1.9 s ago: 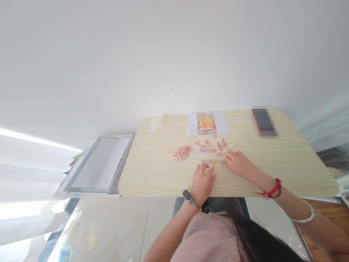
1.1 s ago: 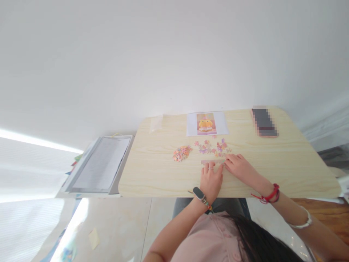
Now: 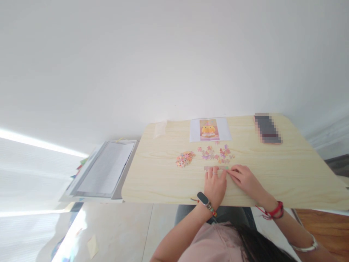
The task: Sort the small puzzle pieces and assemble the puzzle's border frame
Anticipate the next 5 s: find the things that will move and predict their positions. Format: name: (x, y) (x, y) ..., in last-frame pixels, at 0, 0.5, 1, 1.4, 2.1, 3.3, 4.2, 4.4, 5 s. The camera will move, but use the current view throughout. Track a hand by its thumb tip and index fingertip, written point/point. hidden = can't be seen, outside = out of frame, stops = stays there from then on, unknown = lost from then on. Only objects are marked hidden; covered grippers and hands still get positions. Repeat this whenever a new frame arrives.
left hand: (224, 178)/(226, 171) (218, 179)/(220, 168) (198, 175)/(199, 167) (202, 175)/(205, 167) (205, 179)/(207, 168) (197, 174)/(199, 168) (195, 174)/(198, 169) (195, 174)/(198, 169) (193, 175)/(196, 170)
right hand: (231, 175)/(227, 174) (239, 163)/(234, 160) (236, 159)/(235, 160) (233, 169)/(230, 165) (229, 172)/(227, 171) (235, 160)/(234, 162) (233, 157)/(233, 158) (234, 157)/(232, 157) (204, 151)/(204, 152)

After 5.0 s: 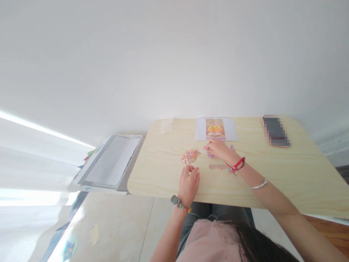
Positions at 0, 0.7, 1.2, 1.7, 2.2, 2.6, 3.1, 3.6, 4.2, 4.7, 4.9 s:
small pink puzzle piece: hidden (213, 148) (214, 157) (215, 165) (218, 170) (217, 174) (211, 177) (213, 179) (213, 175) (211, 171) (211, 170)
left hand: (197, 173)/(200, 169) (201, 171)/(204, 167) (214, 163)/(213, 160) (213, 167)/(214, 164) (215, 173)/(217, 168) (216, 177)/(218, 175) (210, 179)/(211, 178) (211, 183)/(211, 180) (211, 179)/(212, 178) (210, 174)/(211, 172) (209, 172)/(210, 169)
right hand: (208, 150)/(208, 151) (212, 148)/(213, 152) (218, 157)/(219, 159) (220, 165)/(216, 159) (224, 173)/(220, 169) (236, 177)/(232, 175) (222, 177)/(221, 176) (220, 178)/(215, 178) (216, 176)/(216, 179) (215, 172)/(215, 174) (215, 170)/(214, 172)

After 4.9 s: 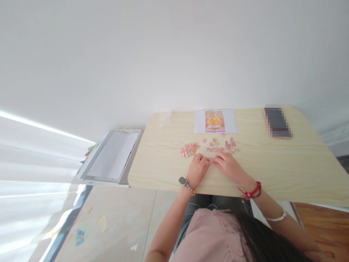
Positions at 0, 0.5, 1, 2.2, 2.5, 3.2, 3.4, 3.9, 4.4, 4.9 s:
small pink puzzle piece: hidden hidden hidden hidden hidden hidden hidden hidden (217, 148) (211, 166)
left hand: (209, 165)/(210, 162) (208, 164)/(210, 161) (207, 165)/(210, 164) (202, 161)/(204, 156) (198, 163)/(201, 159) (198, 164)/(202, 159) (198, 164)/(202, 160) (198, 165)/(202, 160) (197, 165)/(200, 161) (201, 167)/(205, 161)
right hand: (215, 162)/(214, 165) (214, 163)/(213, 165) (214, 164)/(212, 163) (240, 152)/(237, 150) (239, 150)/(238, 151) (234, 153)/(233, 155) (234, 153)/(232, 153) (232, 150)/(229, 149) (218, 151)/(219, 151) (213, 167)/(213, 166)

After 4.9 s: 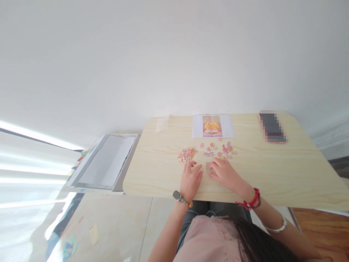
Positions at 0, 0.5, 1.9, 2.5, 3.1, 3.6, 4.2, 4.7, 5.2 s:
small mauve puzzle piece: hidden hidden hidden hidden (221, 139) (220, 141) (219, 174) (220, 175) (223, 176)
left hand: (199, 172)/(203, 166) (202, 175)/(208, 170) (207, 172)/(208, 164) (206, 170)/(208, 165) (199, 168)/(200, 163) (196, 169)/(198, 163) (202, 172)/(205, 166) (205, 173)/(209, 168) (207, 175)/(211, 169)
right hand: (211, 172)/(211, 171) (210, 173)/(210, 171) (231, 169)/(227, 166) (231, 168)/(226, 164) (229, 152)/(226, 151) (218, 150)/(218, 151) (221, 175)/(220, 171) (223, 177)/(223, 178) (227, 176)/(226, 177)

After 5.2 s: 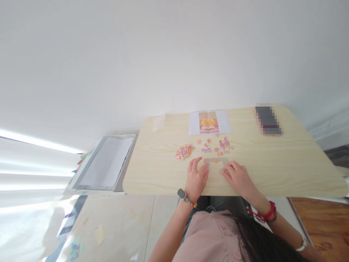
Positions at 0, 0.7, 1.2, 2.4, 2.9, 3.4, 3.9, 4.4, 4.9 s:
small mauve puzzle piece: (221, 171) (228, 168) stops
left hand: (205, 171)/(209, 165) (201, 170)/(205, 164) (201, 170)/(205, 164) (203, 169)/(205, 161) (204, 169)/(205, 160) (202, 167)/(204, 158) (198, 168)/(201, 162) stops
right hand: (225, 171)/(224, 172) (231, 168)/(229, 168) (231, 168)/(227, 166) (229, 168)/(226, 167) (229, 165)/(225, 159) (233, 158)/(229, 154) (231, 153)/(228, 154) (233, 149)/(231, 149) (235, 149)/(233, 150)

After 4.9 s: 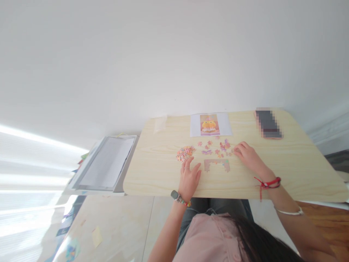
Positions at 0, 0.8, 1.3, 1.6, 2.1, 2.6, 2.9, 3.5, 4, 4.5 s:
right hand: (235, 152)/(234, 153) (214, 149)/(212, 149) (207, 146)/(209, 149) (208, 147)/(210, 148) (215, 147)/(216, 148) (229, 143)/(228, 142) (235, 145)/(233, 145) (215, 147)/(216, 147) (232, 148)/(229, 148) (223, 155)/(223, 157)

